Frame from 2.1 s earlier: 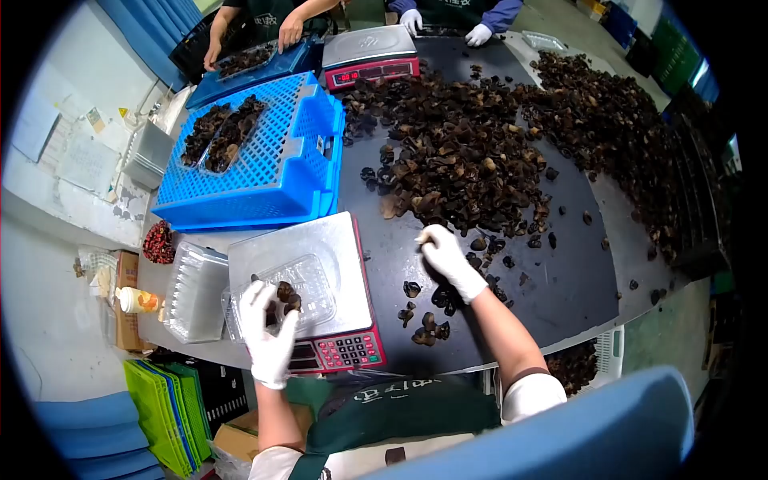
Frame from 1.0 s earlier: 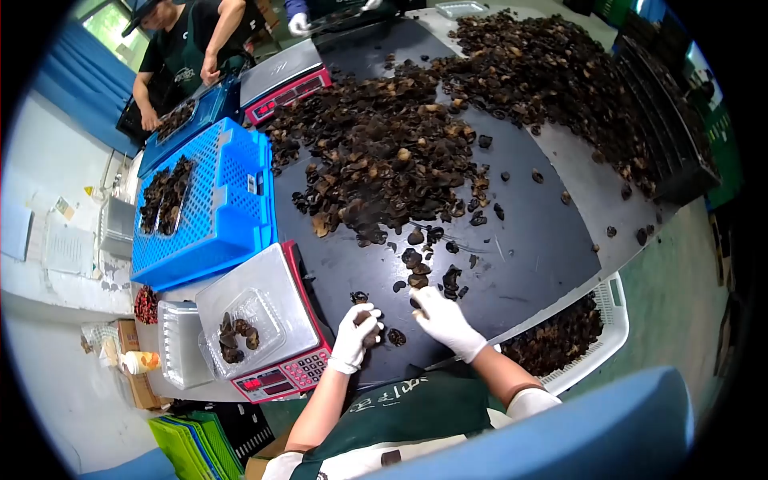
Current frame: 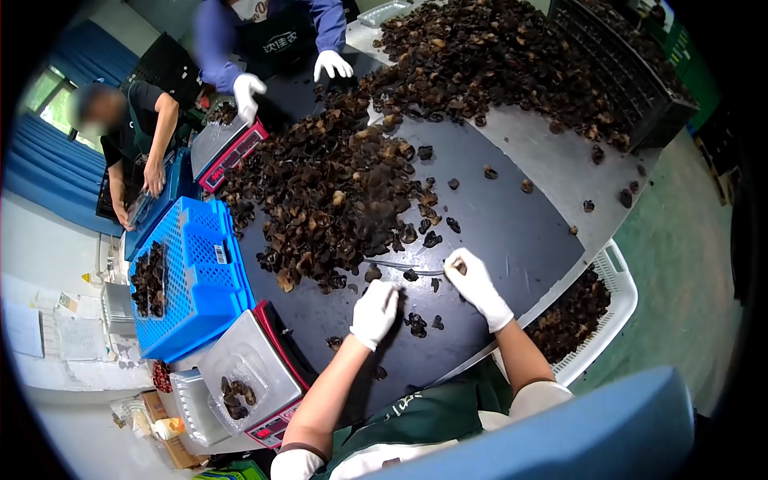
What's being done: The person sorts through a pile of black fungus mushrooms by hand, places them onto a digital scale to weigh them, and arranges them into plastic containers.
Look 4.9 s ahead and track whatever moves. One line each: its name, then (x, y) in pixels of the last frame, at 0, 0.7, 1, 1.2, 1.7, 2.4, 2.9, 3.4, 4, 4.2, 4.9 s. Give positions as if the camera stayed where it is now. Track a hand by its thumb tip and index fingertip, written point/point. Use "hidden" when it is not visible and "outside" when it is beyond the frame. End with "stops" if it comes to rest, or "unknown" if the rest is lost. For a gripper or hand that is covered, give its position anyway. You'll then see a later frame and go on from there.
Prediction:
handful of black fungus mushrooms: hidden (376, 375) (317, 403) (237, 410) (234, 398) stops
left hand: (396, 294)/(397, 288) (362, 359)/(379, 356) (287, 396)/(301, 389) (208, 408)/(209, 401) (210, 406)/(202, 397) (348, 353)/(333, 334) (349, 316)/(346, 305) (384, 329)/(379, 328) (343, 305)/(335, 295) (346, 298)/(339, 298) (317, 285)/(325, 290)
right hand: (441, 269)/(447, 264) (412, 236)/(409, 224) (355, 276)/(352, 267) (252, 385)/(239, 373) (242, 400)/(228, 383) (398, 297)/(391, 290) (373, 290)/(367, 281) (379, 254)/(376, 229) (404, 264)/(396, 257) (431, 250)/(410, 254) (364, 266)/(362, 256)

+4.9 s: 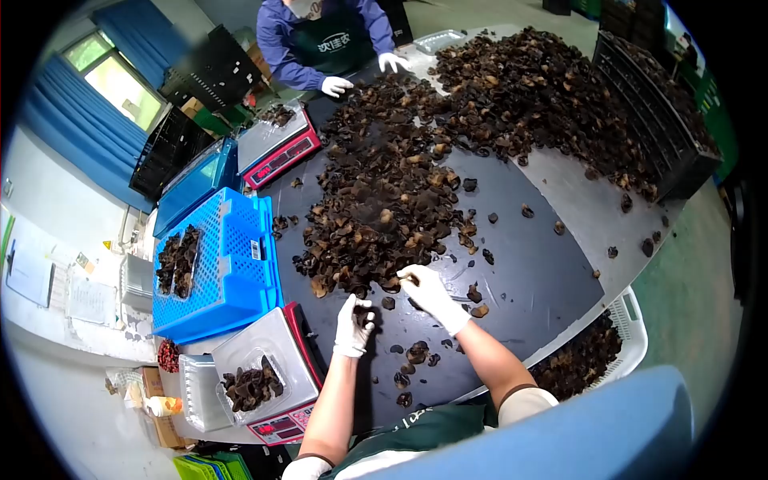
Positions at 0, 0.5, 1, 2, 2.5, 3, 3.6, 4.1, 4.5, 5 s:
left hand: (353, 294)/(360, 300) (354, 294)/(353, 292) (305, 352)/(304, 348) (235, 395)/(220, 383) (267, 393)/(242, 371) (315, 418)/(294, 388) (421, 385)/(388, 354) (520, 384)/(530, 347) (482, 324)/(467, 297) (449, 315)/(430, 292)
right hand: (401, 283)/(400, 273) (407, 292)/(406, 286) (315, 326)/(308, 319) (260, 367)/(253, 360) (291, 364)/(280, 356) (481, 343)/(485, 325) (386, 327)/(380, 304) (568, 329)/(562, 319) (541, 306)/(543, 292) (553, 286)/(559, 267)

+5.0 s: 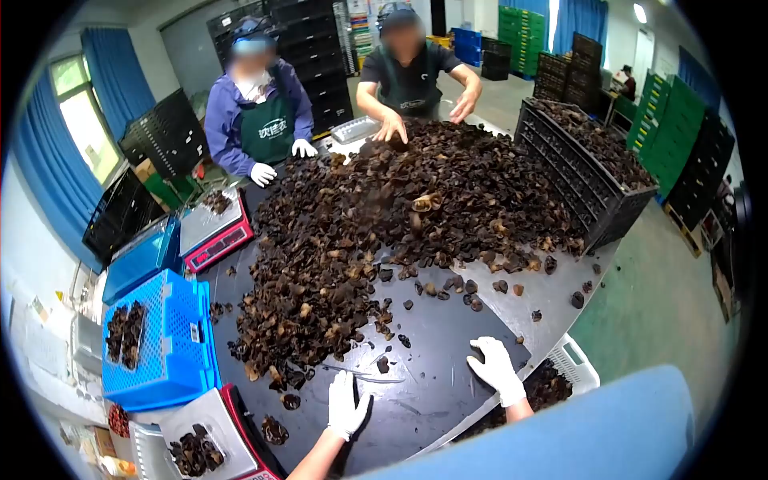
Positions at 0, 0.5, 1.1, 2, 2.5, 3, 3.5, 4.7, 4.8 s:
pile of black fungus mushrooms: (306, 288) (306, 288) (306, 288) (340, 269) (334, 293) (334, 291) (321, 299) (312, 316) (318, 321)
left hand: (369, 395)/(350, 376) (428, 399)/(431, 379) (388, 347)/(381, 324) (383, 346)/(376, 324) (374, 343)/(366, 322) (374, 345)/(367, 325) (399, 379)/(398, 358) (337, 356)/(340, 351) (252, 329)/(253, 324)
right hand: (469, 361)/(474, 343) (418, 303)/(424, 283) (505, 228)/(512, 222) (327, 303)/(309, 273) (498, 225)/(504, 219) (333, 236)/(335, 219) (402, 265)/(398, 257) (430, 271)/(429, 261) (441, 266)/(443, 255)

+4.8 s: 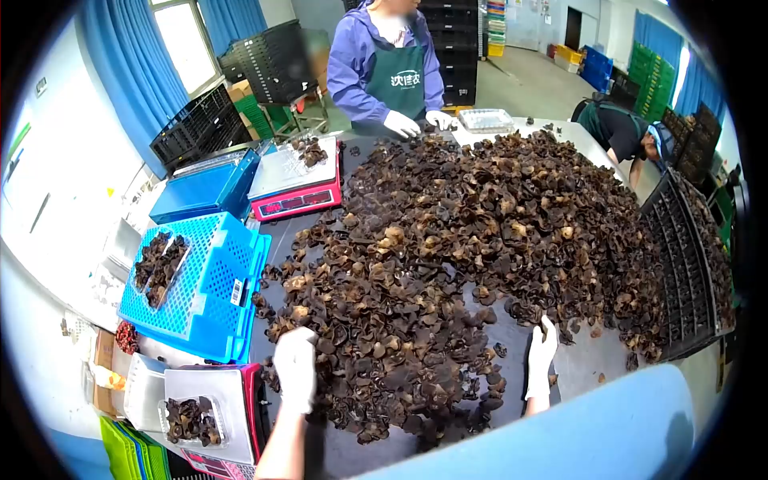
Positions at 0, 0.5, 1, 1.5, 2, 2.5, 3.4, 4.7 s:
pile of black fungus mushrooms: (384, 336) (378, 334) (389, 332) (375, 351) stops
left hand: (307, 342)/(310, 335) (304, 298)/(308, 285) (311, 338)/(314, 333) (333, 450)/(323, 424) outside (324, 479)/(316, 462) (330, 473)/(329, 467) (177, 453)/(158, 414)
right hand: (537, 328)/(544, 316) (426, 263)/(428, 254) (371, 341)/(365, 305) (441, 453)/(449, 428) outside outside (373, 475)/(367, 466) (225, 437)/(221, 424)

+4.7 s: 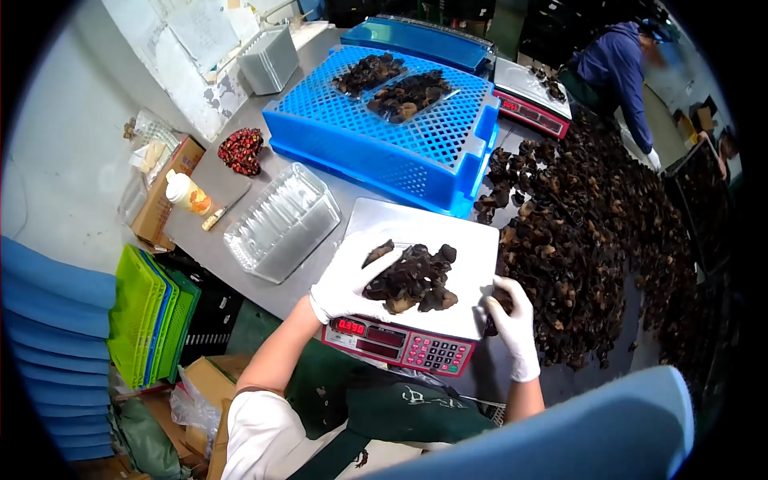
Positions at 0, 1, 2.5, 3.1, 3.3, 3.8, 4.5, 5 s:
clear plastic container: (408, 276) (417, 250) (436, 101) stops
left hand: (389, 321)/(401, 254) (346, 259)/(344, 236) (406, 238)/(404, 212) (505, 307)/(511, 278) (534, 321)/(540, 292) (540, 353)/(546, 323) (530, 383)/(535, 370) (519, 385)/(529, 375)
right hand: (489, 300)/(494, 283) (484, 270)/(478, 260) (605, 371)/(609, 366) (611, 395)/(614, 392) (621, 397)/(625, 396) (634, 384)/(640, 384) (559, 382)/(568, 366) (566, 387)/(587, 367)

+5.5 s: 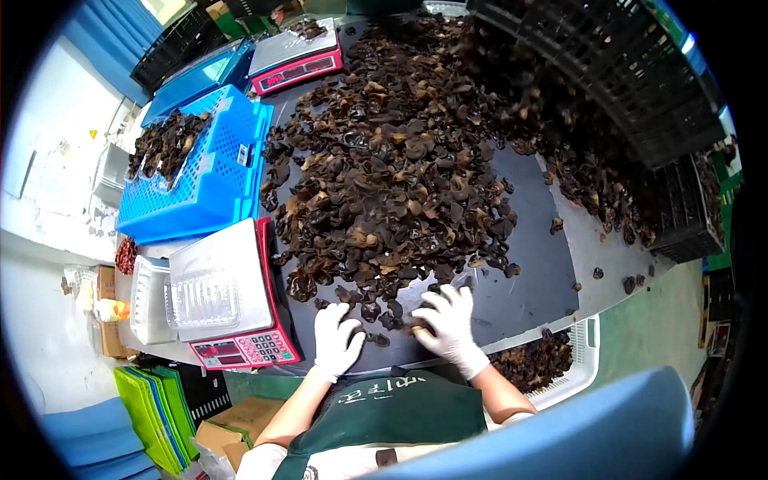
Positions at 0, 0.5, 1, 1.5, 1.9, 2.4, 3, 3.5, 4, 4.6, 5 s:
small heap of black fungus mushrooms: hidden hidden hidden hidden hidden hidden hidden (358, 324) (367, 323) (369, 338) (369, 311)
left hand: (361, 336)/(357, 320) (368, 331)/(367, 314) (377, 316)/(374, 310) (390, 334)/(390, 322) (368, 331)/(373, 325) (358, 333)/(359, 328) (368, 325)/(374, 303) (332, 338)/(334, 320) (332, 311)/(335, 294) (350, 371)/(335, 331) (377, 338)/(355, 286)
right hand: (420, 328)/(418, 313) (458, 309)/(470, 285) (549, 289)/(555, 278) (392, 339)/(392, 319) (390, 342)/(381, 332) (403, 336)/(405, 315) (379, 331)/(379, 303) (371, 343)/(368, 327) (515, 354)/(525, 345) (397, 366)/(405, 319) (375, 338)/(373, 290)

